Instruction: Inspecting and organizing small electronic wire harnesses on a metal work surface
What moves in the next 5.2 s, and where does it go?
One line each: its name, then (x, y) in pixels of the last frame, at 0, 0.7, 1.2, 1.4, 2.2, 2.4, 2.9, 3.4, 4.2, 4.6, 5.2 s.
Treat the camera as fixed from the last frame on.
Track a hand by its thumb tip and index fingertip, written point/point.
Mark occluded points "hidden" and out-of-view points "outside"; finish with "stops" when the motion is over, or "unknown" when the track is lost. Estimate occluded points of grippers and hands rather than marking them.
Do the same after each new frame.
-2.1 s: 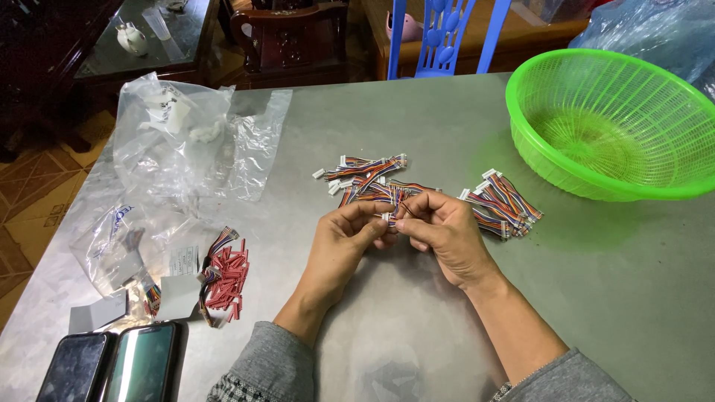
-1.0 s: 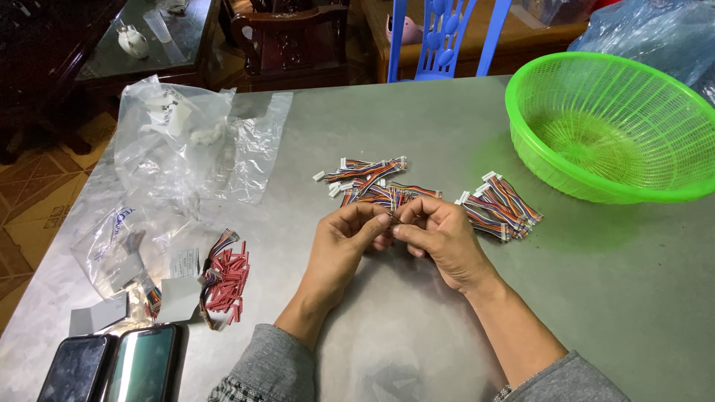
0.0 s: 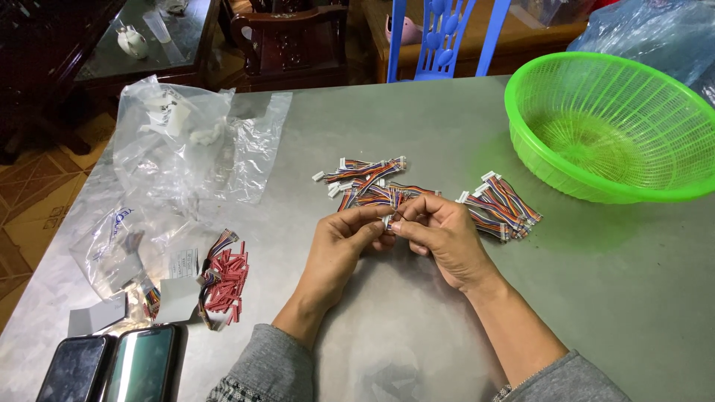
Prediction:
multicolored wire harness with white connector: (394, 217) (394, 220) (394, 216) (444, 203) (474, 207) stops
multicolored wire harness with white connector: hidden hidden hidden (394, 219) (396, 215) (398, 212) (404, 209) (401, 209) (401, 207) (416, 209) (415, 202)
left hand: (382, 224)/(391, 208) (385, 225)/(392, 209) (383, 223)/(391, 207) (362, 202)/(365, 191) (391, 246)/(380, 235) (393, 246)/(387, 237) (391, 246)/(390, 235) (394, 237)/(390, 227) (390, 224)/(392, 230) (366, 236)/(369, 229) (379, 243)/(381, 235)
right hand: (395, 226)/(405, 223) (397, 230)/(408, 228) (391, 224)/(400, 217) (435, 195)/(444, 189) (402, 226)/(404, 213) (401, 223)/(403, 209) (407, 222)/(408, 211) (412, 204)/(411, 206) (394, 209)/(398, 213) (402, 200)/(406, 197) (402, 216)/(402, 210)

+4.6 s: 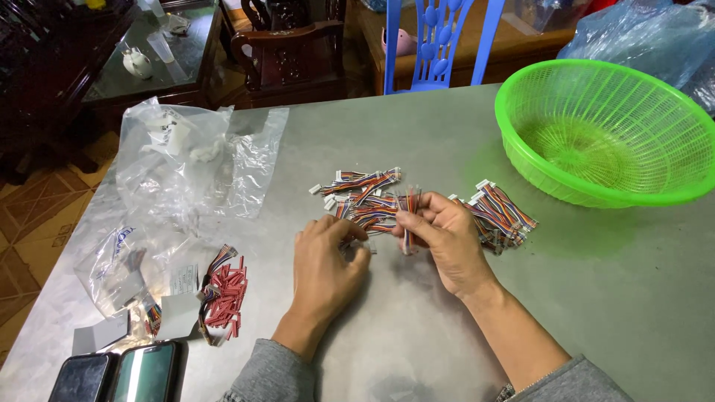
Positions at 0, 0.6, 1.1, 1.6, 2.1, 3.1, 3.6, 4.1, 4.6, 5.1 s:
multicolored wire harness with white connector: (409, 220) (407, 214) (402, 220) (393, 224) (393, 232) (396, 223) stops
left hand: (362, 248)/(364, 240) (375, 255)/(377, 246) (366, 227)/(379, 219) (366, 226)/(374, 214) (369, 229)/(377, 223) (380, 236)/(381, 217) (379, 238)/(383, 217) (381, 230)/(383, 222) (379, 239)/(381, 216) (381, 229)/(384, 221)
right hand: (395, 212)/(399, 208) (395, 228)/(396, 221) (390, 231)/(395, 223) (383, 235)/(387, 228) (377, 243)/(386, 239) (389, 232)/(391, 225) (385, 239)/(389, 231) (383, 237)/(390, 226) (389, 237)/(396, 230) (380, 241)/(391, 235)

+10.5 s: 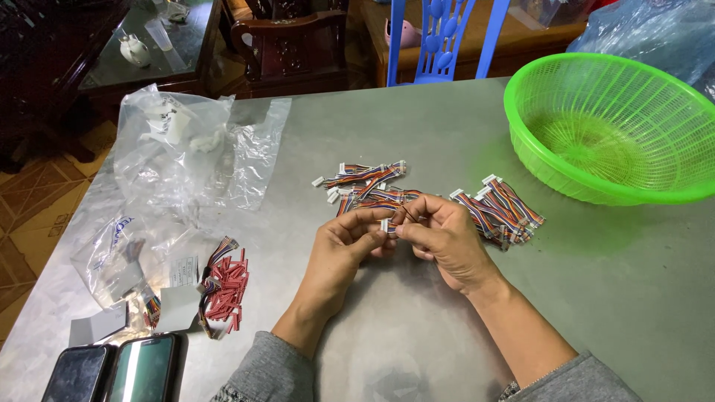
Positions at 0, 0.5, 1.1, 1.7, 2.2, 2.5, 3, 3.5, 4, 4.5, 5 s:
multicolored wire harness with white connector: (398, 219) (397, 219) (395, 221) (395, 223) (394, 224) (395, 224) (395, 226) (398, 221) (436, 216) (475, 211) (475, 211)
multicolored wire harness with white connector: hidden hidden hidden hidden hidden hidden hidden hidden (382, 218) (385, 214) (405, 198)
left hand: (384, 233)/(388, 214) (384, 232)/(389, 210) (384, 231)/(390, 212) (382, 227)/(389, 212) (381, 227)/(388, 211) (382, 228)/(390, 212) (382, 229)/(389, 215) (384, 227)/(384, 204) (321, 193)/(345, 223) (341, 198)/(359, 217) (391, 226)/(387, 221)
right hand: (394, 230)/(403, 226) (393, 231)/(407, 229) (393, 227)/(402, 224) (393, 232)/(407, 228) (392, 233)/(403, 228) (398, 223)/(404, 221) (396, 231)/(404, 232) (396, 223)/(404, 219) (417, 212)/(417, 207) (413, 213)/(409, 212) (400, 210)/(398, 210)

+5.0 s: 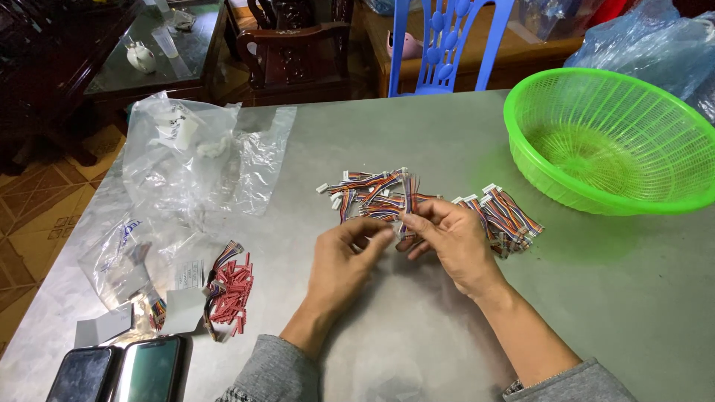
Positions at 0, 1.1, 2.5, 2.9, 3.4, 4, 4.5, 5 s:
multicolored wire harness with white connector: (409, 205) (393, 213) (419, 209) (423, 208) (404, 220) (402, 226) (399, 223) (406, 221)
left hand: (395, 233)/(391, 228) (393, 236)/(393, 243) (372, 222)/(366, 208) (393, 244)/(396, 229) (379, 224)/(384, 214) (379, 229)/(385, 218) (381, 231)/(388, 221) (389, 235)/(392, 220)
right hand: (404, 217)/(402, 217) (413, 210)/(414, 221) (406, 220)/(409, 214) (409, 210)/(412, 211) (392, 233)/(395, 228) (387, 242)/(392, 233) (393, 232)/(396, 232) (397, 234)/(401, 227)

